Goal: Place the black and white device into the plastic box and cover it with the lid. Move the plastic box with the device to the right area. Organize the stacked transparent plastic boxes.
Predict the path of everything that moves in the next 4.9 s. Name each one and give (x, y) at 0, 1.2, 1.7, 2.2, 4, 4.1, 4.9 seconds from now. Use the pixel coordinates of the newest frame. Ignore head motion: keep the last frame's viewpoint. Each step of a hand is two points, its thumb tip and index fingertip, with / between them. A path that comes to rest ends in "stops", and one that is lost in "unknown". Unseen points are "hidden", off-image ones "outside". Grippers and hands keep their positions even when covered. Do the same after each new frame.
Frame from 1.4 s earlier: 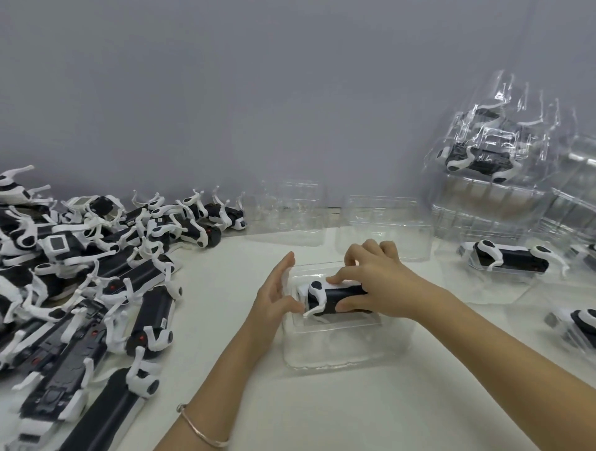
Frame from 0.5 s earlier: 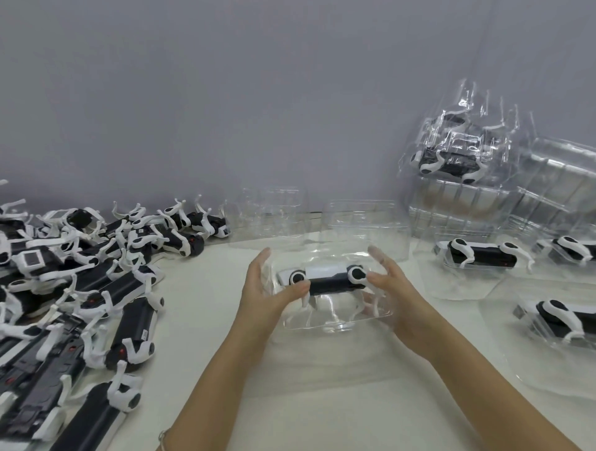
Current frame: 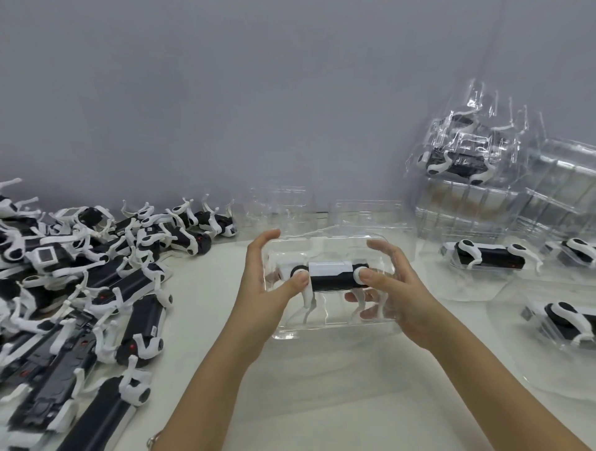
black and white robot dog: (328, 277) (317, 258) (367, 306) (461, 324) (494, 320) stops
clear plastic box: (330, 290) (316, 269) (359, 313) (457, 345) (492, 314) stops
stack of clear plastic boxes: (463, 221) (463, 221) (463, 221) (463, 221) (463, 221) (463, 221) (440, 200)
stack of clear plastic boxes: (468, 198) (468, 198) (468, 198) (468, 198) (468, 198) (468, 198) (436, 173)
left hand: (311, 270)/(288, 224) (295, 258)/(260, 229) (363, 315)/(312, 263) (451, 338)/(396, 297) unknown
right hand: (364, 274)/(365, 239) (349, 258)/(364, 221) (390, 283)/(424, 254) outside unknown

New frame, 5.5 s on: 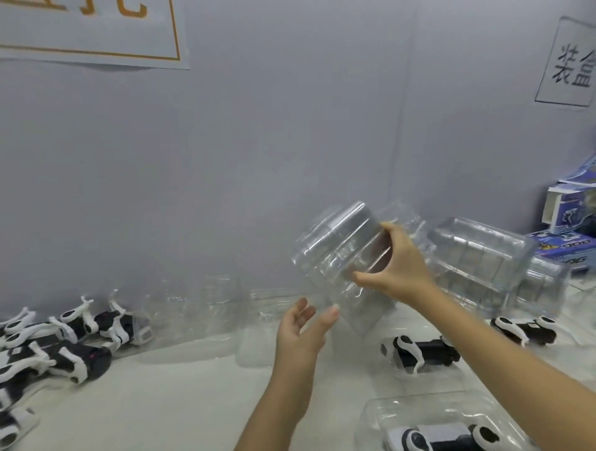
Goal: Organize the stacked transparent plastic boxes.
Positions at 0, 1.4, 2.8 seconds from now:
stack of clear plastic boxes: (354, 274) (179, 435) outside
stack of clear plastic boxes: (340, 244) (251, 419) outside
left hand: (342, 314)/(313, 296) outside/(196, 399) (148, 427)/(130, 403)
right hand: (347, 275)/(373, 225) (246, 434)/(252, 367) outside/(271, 310)

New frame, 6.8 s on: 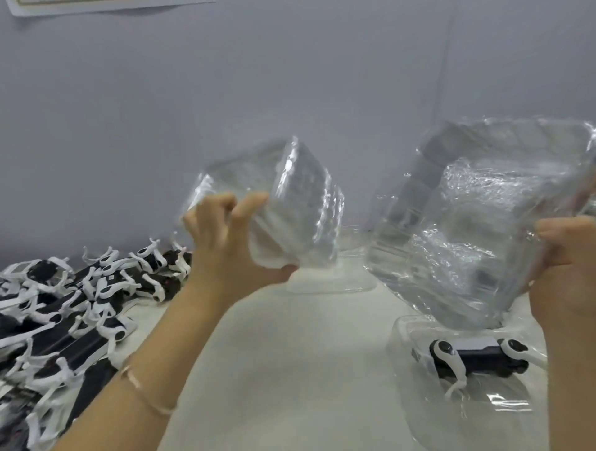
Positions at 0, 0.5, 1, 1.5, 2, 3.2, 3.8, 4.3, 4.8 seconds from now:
stack of clear plastic boxes: hidden hidden (358, 279) (265, 314) (268, 300) (273, 301) (254, 290) (233, 308) (230, 325)
clear plastic box: hidden hidden hidden hidden hidden hidden hidden (236, 313) (248, 319)

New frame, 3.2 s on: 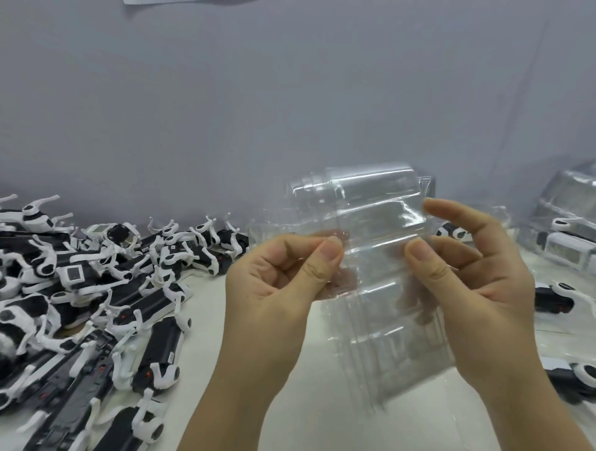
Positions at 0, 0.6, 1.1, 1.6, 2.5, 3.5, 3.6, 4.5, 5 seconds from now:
stack of clear plastic boxes: (372, 279) (354, 267) (325, 283) (330, 295) (303, 258) (296, 247) (298, 248) (232, 199) (327, 237)
clear plastic box: hidden hidden (358, 283) (395, 281) (396, 260) (399, 244) (400, 244) (332, 382) (332, 382)
left hand: (340, 249)/(347, 246) (336, 258)/(271, 239) (365, 291)/(295, 212) (358, 276)/(324, 204) (368, 257)/(358, 244) (368, 273)/(344, 267) (362, 271)/(340, 267) (236, 207)/(211, 217) (324, 270)/(341, 277)
right hand: (417, 247)/(428, 201) (408, 254)/(433, 205) (370, 272)/(384, 222) (437, 244)/(439, 193) (433, 242)/(457, 196) (431, 243)/(470, 210) (436, 239)/(475, 204) (333, 307)/(356, 230) (338, 296)/(387, 174)

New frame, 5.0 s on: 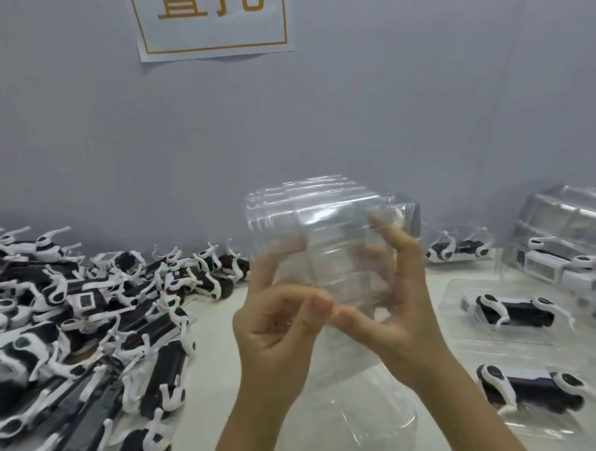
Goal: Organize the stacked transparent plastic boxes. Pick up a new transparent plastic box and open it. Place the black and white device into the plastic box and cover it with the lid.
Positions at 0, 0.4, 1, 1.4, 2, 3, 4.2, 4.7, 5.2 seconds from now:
stack of clear plastic boxes: (321, 260) (330, 236) (379, 183) (372, 195) stops
clear plastic box: (349, 414) (349, 414) (349, 414) (349, 414) (349, 414) (375, 412) (317, 388) (341, 377) (327, 384)
black and white robot dog: (166, 377) (166, 377) (168, 376) (168, 375) (351, 261) (390, 279) (367, 293) (334, 327) (343, 322)
left hand: (318, 288)/(332, 294) (341, 298)/(308, 207) (228, 308)/(202, 279) (187, 329)/(195, 301) (342, 303)/(301, 231) (338, 450)/(328, 353) (325, 433)/(278, 336) (313, 403)/(276, 313) (310, 381)/(279, 328)
right hand: (330, 309)/(367, 209) (324, 312)/(358, 189) (373, 212)/(353, 149) (350, 209)/(356, 140) (335, 264)/(352, 239) (380, 284)/(380, 257) (357, 292)/(361, 273) (333, 323)/(328, 302) (341, 314)/(330, 298)

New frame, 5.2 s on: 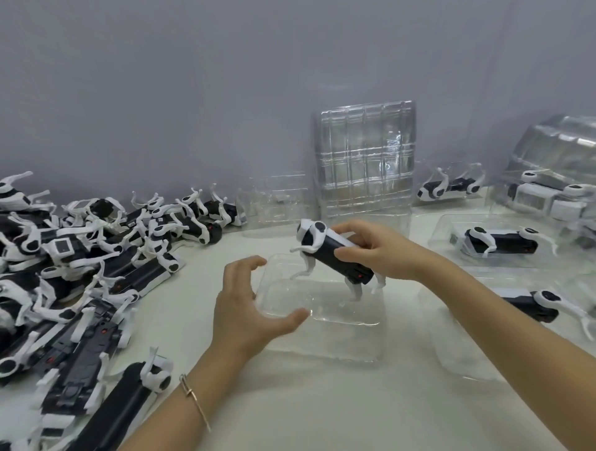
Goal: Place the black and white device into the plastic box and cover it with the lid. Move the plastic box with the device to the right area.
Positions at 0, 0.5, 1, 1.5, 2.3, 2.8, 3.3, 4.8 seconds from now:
clear plastic box: (321, 312) (322, 317) (333, 313) (330, 307) (314, 262) (305, 279) (286, 268) (357, 239)
black and white robot dog: (337, 254) (318, 285) (320, 285) (330, 289) (316, 254) (309, 256) (285, 275) (359, 225)
left hand: (305, 310)/(272, 263) (267, 310)/(276, 256) (277, 302)/(283, 261) (309, 273)/(269, 256) (302, 258)/(240, 199) (309, 257)/(261, 176) (232, 244)/(245, 225) (331, 241)/(288, 193)
right hand: (334, 249)/(323, 233) (317, 284)/(311, 268) (325, 277)/(311, 250) (364, 238)/(380, 200) (347, 248)/(363, 206) (341, 236)/(324, 235) (361, 221)/(331, 249) (445, 236)/(442, 165)

